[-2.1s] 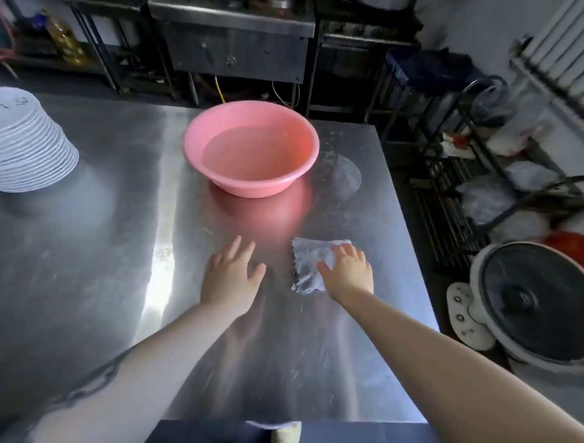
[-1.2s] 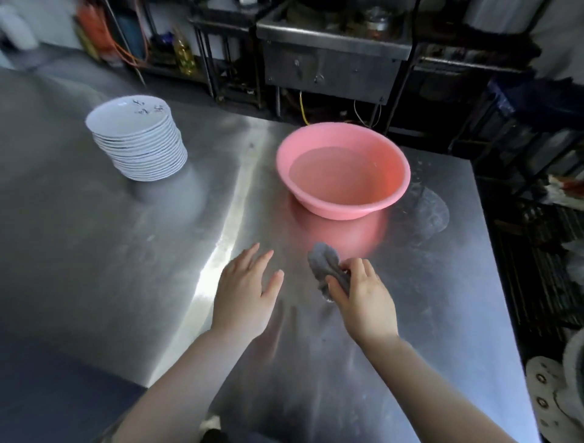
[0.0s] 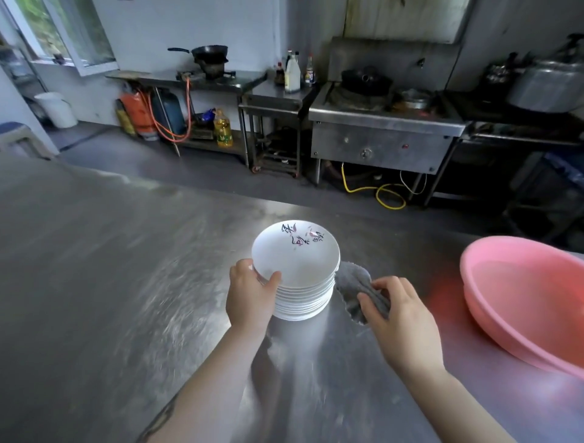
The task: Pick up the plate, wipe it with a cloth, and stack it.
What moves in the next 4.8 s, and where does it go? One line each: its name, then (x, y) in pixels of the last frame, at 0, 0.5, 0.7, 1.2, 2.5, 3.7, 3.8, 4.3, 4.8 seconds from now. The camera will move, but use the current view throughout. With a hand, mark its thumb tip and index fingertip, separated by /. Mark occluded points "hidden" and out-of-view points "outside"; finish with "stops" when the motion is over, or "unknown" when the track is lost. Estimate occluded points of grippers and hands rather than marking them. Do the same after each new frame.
gray cloth: (357, 289) (347, 286) (372, 295) (581, 421) outside outside outside stops
white plate with calligraphy: (296, 253) (299, 256) (297, 257) (424, 332) outside outside outside outside outside
left hand: (279, 272)/(256, 266) (275, 278)/(263, 265) (268, 278)/(256, 260) (398, 358)/(386, 325) outside outside outside outside outside
right hand: (363, 295)/(373, 291) (353, 291)/(364, 287) (381, 299)/(392, 295) outside outside outside outside outside outside

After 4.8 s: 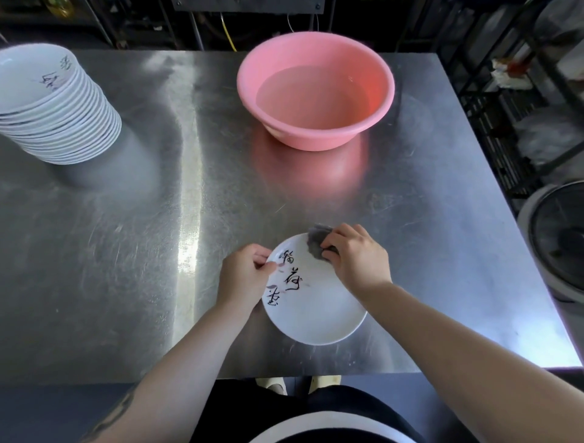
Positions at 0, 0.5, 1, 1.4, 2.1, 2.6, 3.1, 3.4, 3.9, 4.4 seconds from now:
gray cloth: (318, 241) (322, 242) (322, 244) (309, 249) (326, 251) (328, 250) (324, 242) (319, 240) (297, 288) (340, 283)
white plate with calligraphy: (314, 289) (309, 286) (305, 284) (306, 289) (311, 292) (309, 291) (308, 279) (310, 278) (313, 272) (311, 270)
left hand: (272, 266)/(273, 258) (264, 262)/(264, 260) (261, 260)/(258, 261) (279, 253)/(270, 251) (268, 268)/(265, 266) (276, 261)/(264, 263) (267, 251)/(262, 254) (268, 260)/(263, 266) (266, 259)/(263, 266) (297, 338)/(302, 299)
right hand: (326, 247)/(324, 247) (332, 249)/(330, 250) (333, 252)/(331, 251) (310, 258)/(311, 246) (323, 261)/(325, 249) (325, 256)/(328, 249) (323, 247)/(324, 239) (318, 245)/(318, 236) (299, 297)/(296, 289) (336, 279)/(336, 270)

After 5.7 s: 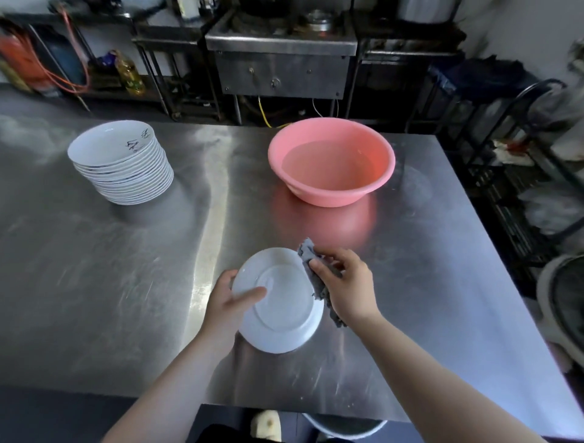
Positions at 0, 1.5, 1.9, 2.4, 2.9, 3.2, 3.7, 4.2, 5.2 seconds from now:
gray cloth: (318, 272) (247, 58) (303, 40) (263, 40) (273, 26) (318, 51) (281, 59) (319, 51) (355, 73)
white plate with calligraphy: (277, 300) (248, 151) (283, 133) (269, 128) (258, 115) (283, 128) (261, 132) (266, 105) (275, 64)
left hand: (267, 290)/(252, 272) (245, 120)/(247, 66) (273, 81)/(274, 41) (272, 116)/(268, 36) (234, 99)/(228, 14) (261, 99)/(261, 46) (253, 126)/(237, 45) (240, 89)/(241, 41) (231, 52)/(252, 27)
right hand: (312, 261)/(312, 249) (254, 72)/(247, 54) (291, 73)/(285, 27) (265, 62)/(251, 37) (278, 31)/(268, 1) (305, 63)/(304, 20) (274, 67)/(267, 37) (317, 49)/(312, 20) (351, 82)/(362, 36)

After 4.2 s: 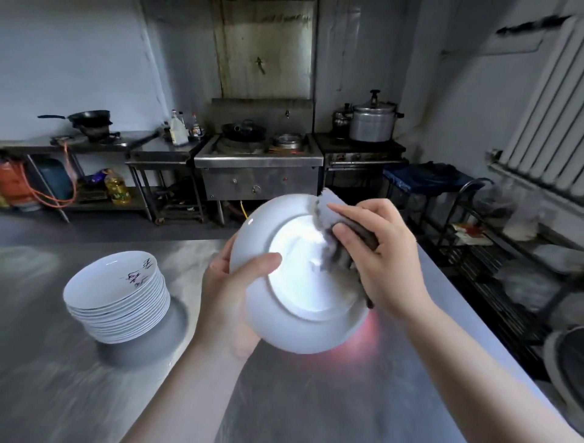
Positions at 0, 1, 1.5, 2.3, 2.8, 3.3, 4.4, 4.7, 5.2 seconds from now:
gray cloth: (339, 227) (372, 242) (349, 237) (355, 275) (337, 311) (248, 341) (235, 333) (234, 333) (184, 317)
white plate with calligraphy: (301, 273) (306, 242) (310, 292) (306, 268) (303, 288) (216, 355) (240, 320) (241, 314) (241, 314)
left hand: (281, 266)/(278, 227) (271, 237)/(287, 216) (304, 277)/(315, 248) (302, 270)/(266, 231) (297, 300)/(276, 274) (201, 397)/(199, 339) (229, 354)/(216, 318) (236, 345)/(217, 317) (85, 299)/(75, 294)
right hand: (338, 225)/(331, 206) (369, 248)/(374, 218) (344, 231)/(338, 200) (342, 271)/(347, 269) (324, 303)/(328, 298) (238, 341)/(239, 328) (232, 330)/(230, 321) (231, 328)/(231, 320) (179, 314)/(180, 308)

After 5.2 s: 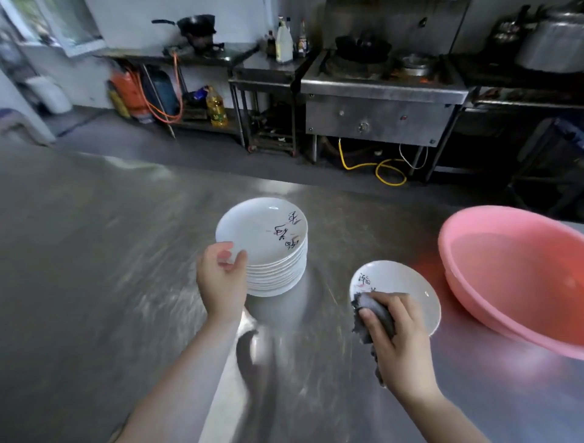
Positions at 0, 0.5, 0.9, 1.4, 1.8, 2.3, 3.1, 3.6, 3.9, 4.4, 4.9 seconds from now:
gray cloth: (370, 316) (324, 287) (336, 296) (337, 302) (406, 334) outside outside outside outside outside outside
white plate with calligraphy: (261, 230) (264, 232) (262, 232) (258, 234) (302, 267) outside outside outside outside outside outside
left hand: (242, 254)/(233, 246) (238, 253)/(221, 250) (231, 257)/(233, 245) (224, 257)/(217, 243) (258, 291)/(250, 266) outside outside outside/(459, 418) outside/(459, 441) outside outside
right hand: (365, 310)/(363, 302) (317, 282)/(312, 272) (330, 287)/(328, 278) (329, 292)/(326, 283) (394, 321)/(394, 314) outside outside outside outside outside outside

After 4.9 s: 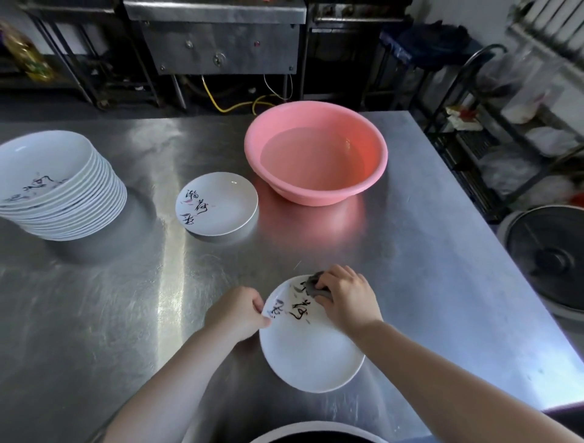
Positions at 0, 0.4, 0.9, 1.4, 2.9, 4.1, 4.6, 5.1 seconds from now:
gray cloth: (317, 285) (315, 283) (318, 281) (321, 278) (339, 288) (349, 291) (317, 254) (313, 233)
white plate with calligraphy: (312, 333) (310, 331) (313, 328) (315, 329) (312, 308) (305, 293) (282, 299) (270, 283)
left hand: (268, 319)/(262, 312) (269, 314)/(263, 306) (269, 314)/(265, 309) (267, 320)/(266, 311) (268, 290)/(263, 299) (303, 320)/(299, 308) (276, 307)/(265, 279) (256, 287)/(232, 228)
right hand: (318, 293)/(317, 285) (314, 291)/(313, 282) (318, 290)/(318, 279) (325, 292)/(325, 286) (342, 295)/(337, 289) (344, 297)/(343, 287) (314, 255)/(312, 246) (307, 224)/(303, 212)

